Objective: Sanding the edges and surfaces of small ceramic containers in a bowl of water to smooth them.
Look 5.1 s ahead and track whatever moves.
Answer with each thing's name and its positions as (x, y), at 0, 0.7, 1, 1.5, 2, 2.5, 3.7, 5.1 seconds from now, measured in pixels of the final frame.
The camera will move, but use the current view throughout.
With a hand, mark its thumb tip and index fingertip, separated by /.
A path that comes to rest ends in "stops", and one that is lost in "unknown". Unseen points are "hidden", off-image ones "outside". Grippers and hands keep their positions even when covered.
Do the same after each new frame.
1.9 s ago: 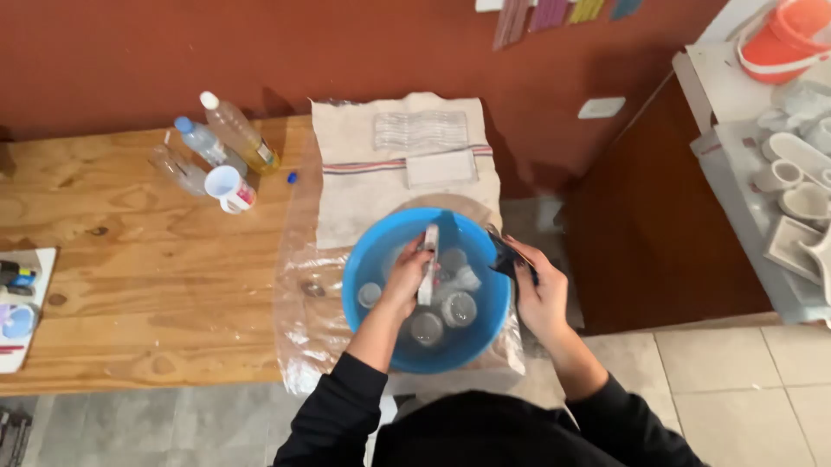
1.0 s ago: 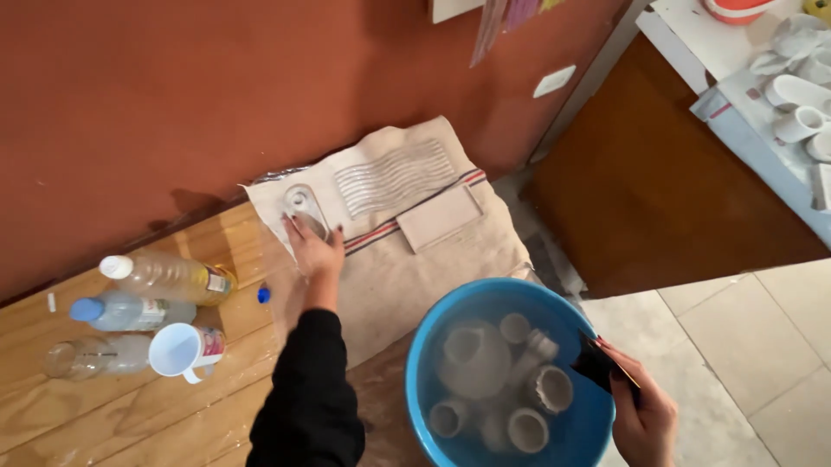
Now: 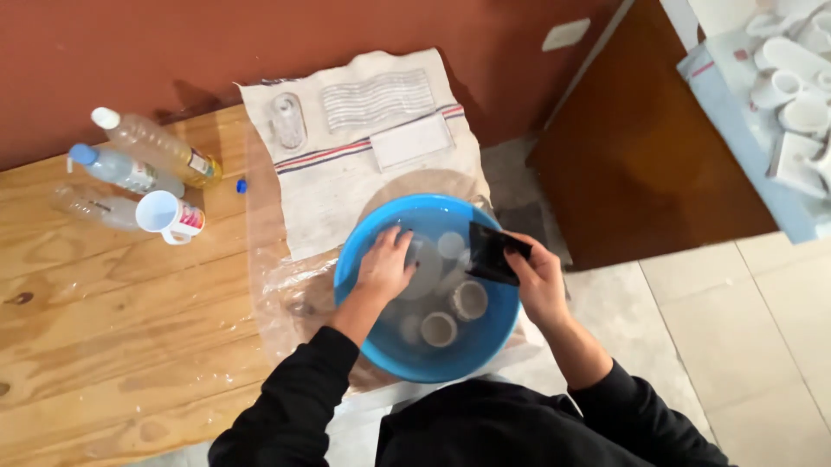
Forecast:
black and yellow sandpaper: (493, 254) (515, 269) (515, 276) (494, 280) (442, 308) (439, 316) (442, 322) (440, 328)
small faceted white ceramic pot: (408, 261) (424, 263) (433, 281) (425, 299) (417, 298) (417, 296) (419, 296) (424, 302)
left hand: (413, 266)/(409, 234) (422, 276)/(427, 250) (422, 279)/(410, 258) (400, 281)/(426, 269) (396, 291)/(405, 276) (393, 286)/(402, 274) (398, 283)/(407, 274) (407, 281)/(413, 276)
right hand: (511, 250)/(501, 237) (527, 261)/(511, 252) (526, 268)/(511, 258) (507, 272)/(495, 258) (463, 317)/(440, 305) (461, 328)/(437, 312) (474, 328)/(442, 311) (468, 333)/(435, 323)

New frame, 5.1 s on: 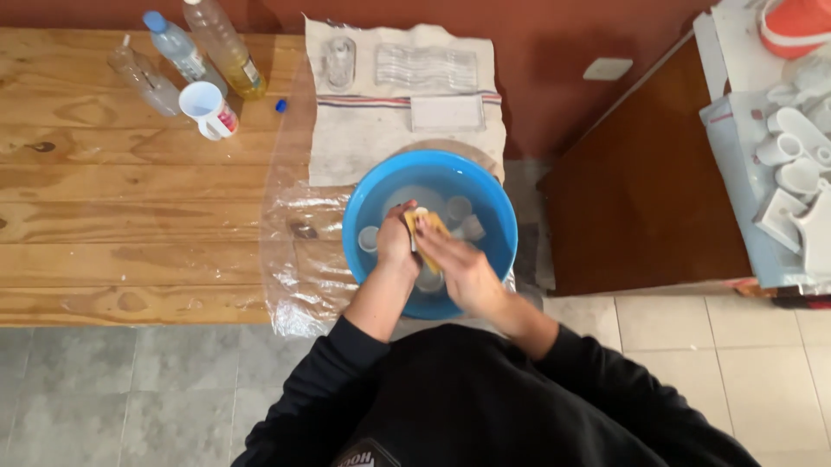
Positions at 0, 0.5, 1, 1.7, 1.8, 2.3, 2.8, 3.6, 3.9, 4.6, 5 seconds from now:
black and yellow sandpaper: (425, 233) (425, 236) (432, 236) (426, 229) (432, 216) (433, 217) (429, 231) (434, 219) (425, 235) (431, 214) (440, 214)
left hand: (405, 207)/(413, 203) (403, 211)/(411, 206) (403, 200)/(410, 202) (409, 204)/(420, 199) (406, 205)/(422, 202) (406, 205)/(424, 202) (411, 204)/(425, 207) (411, 206)/(434, 206) (415, 206)/(436, 208) (409, 200)/(429, 198) (417, 202)/(432, 200)

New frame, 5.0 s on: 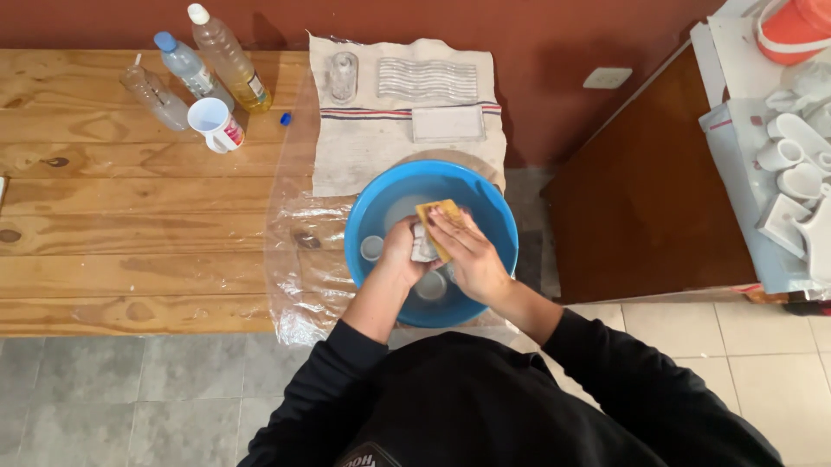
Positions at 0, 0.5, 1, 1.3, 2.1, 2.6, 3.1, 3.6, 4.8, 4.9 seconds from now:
black and yellow sandpaper: (440, 224) (443, 223) (443, 230) (438, 225) (439, 239) (443, 242) (447, 239) (429, 228) (445, 229) (440, 235)
small faceted white ceramic pot: (423, 241) (421, 238) (419, 227) (417, 223) (415, 209) (416, 208) (423, 213) (417, 216) (425, 239) (423, 241)
left hand: (419, 214)/(433, 212) (413, 212)/(428, 212) (408, 202)/(421, 200) (402, 201)/(412, 198) (394, 193)/(401, 181) (394, 194)/(398, 179) (402, 197)/(406, 179) (403, 196)/(411, 188) (420, 211)/(435, 209) (424, 210)/(430, 212)

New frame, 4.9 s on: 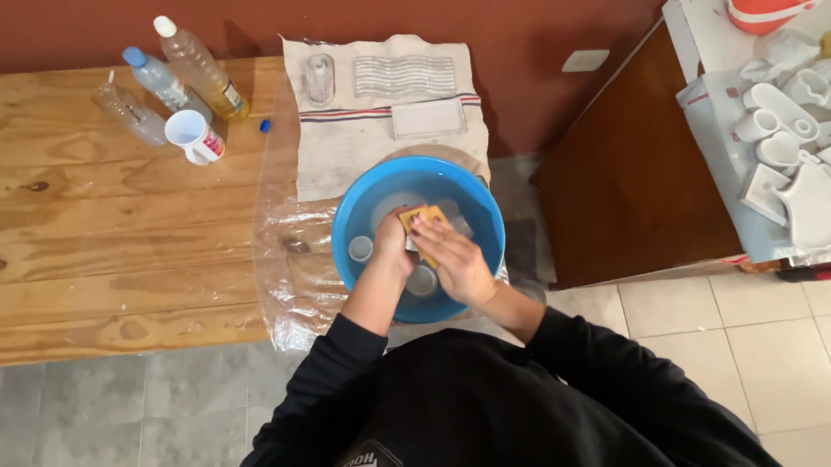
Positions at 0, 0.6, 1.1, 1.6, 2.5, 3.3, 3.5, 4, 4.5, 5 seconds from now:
black and yellow sandpaper: (423, 230) (427, 225) (432, 219) (431, 219) (430, 247) (483, 222) (483, 221) (481, 223) (466, 213) (420, 231)
small faceted white ceramic pot: (412, 237) (415, 237) (415, 237) (411, 240) (404, 218) (414, 218) (416, 218) (420, 218) (417, 221) (405, 235)
left hand: (410, 207)/(416, 208) (405, 212)/(420, 207) (407, 214)/(420, 211) (405, 214)/(420, 212) (382, 205)/(382, 186) (432, 209)/(427, 181) (433, 212)/(419, 176) (412, 198)/(421, 195) (401, 198)/(420, 200) (400, 210)/(408, 212)
right hand: (432, 251)/(416, 234) (441, 251)/(417, 231) (438, 249)/(416, 233) (439, 247)/(416, 228) (434, 243)/(423, 223) (494, 216)/(489, 199) (496, 216)/(488, 201) (494, 213)/(486, 202) (474, 214)/(472, 193) (435, 251)/(410, 229)

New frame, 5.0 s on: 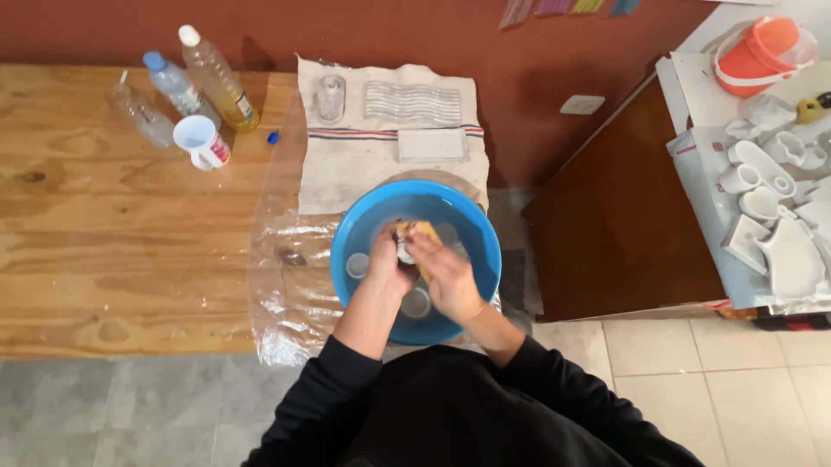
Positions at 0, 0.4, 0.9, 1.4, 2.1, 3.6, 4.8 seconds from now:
small faceted white ceramic pot: (405, 246) (400, 252) (409, 247) (407, 241) (401, 225) (409, 233) (408, 230)
left hand: (402, 222)/(411, 224) (401, 221)/(411, 224) (400, 224)/(413, 223) (396, 221)/(407, 219) (387, 210)/(385, 205) (396, 218)/(398, 220) (394, 215)/(399, 213)
right hand: (436, 263)/(414, 239) (432, 263)/(409, 246) (440, 261)/(412, 237) (432, 264)/(419, 236) (428, 255)/(427, 224) stops

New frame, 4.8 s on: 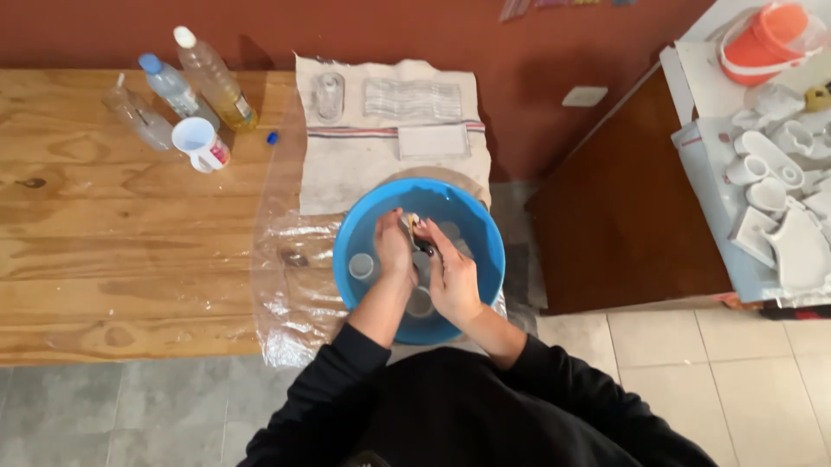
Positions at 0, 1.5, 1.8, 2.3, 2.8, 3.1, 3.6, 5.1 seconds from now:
black and yellow sandpaper: (421, 240) (471, 239) (460, 254) (439, 246) (435, 246) (436, 246) (434, 241) (440, 239)
left hand: (395, 212)/(400, 210) (404, 209)/(415, 208) (404, 205)/(428, 201) (399, 205)/(410, 197) (397, 207)/(404, 198) (401, 211)/(408, 201) (400, 211)/(407, 201) (400, 210)/(418, 205)
right hand: (438, 257)/(429, 225) (479, 242)/(471, 217) (456, 257)/(454, 242) (435, 268)/(420, 238) (431, 263)/(419, 233) (434, 262)/(422, 231) (434, 266)/(419, 234) (442, 262)/(417, 241)

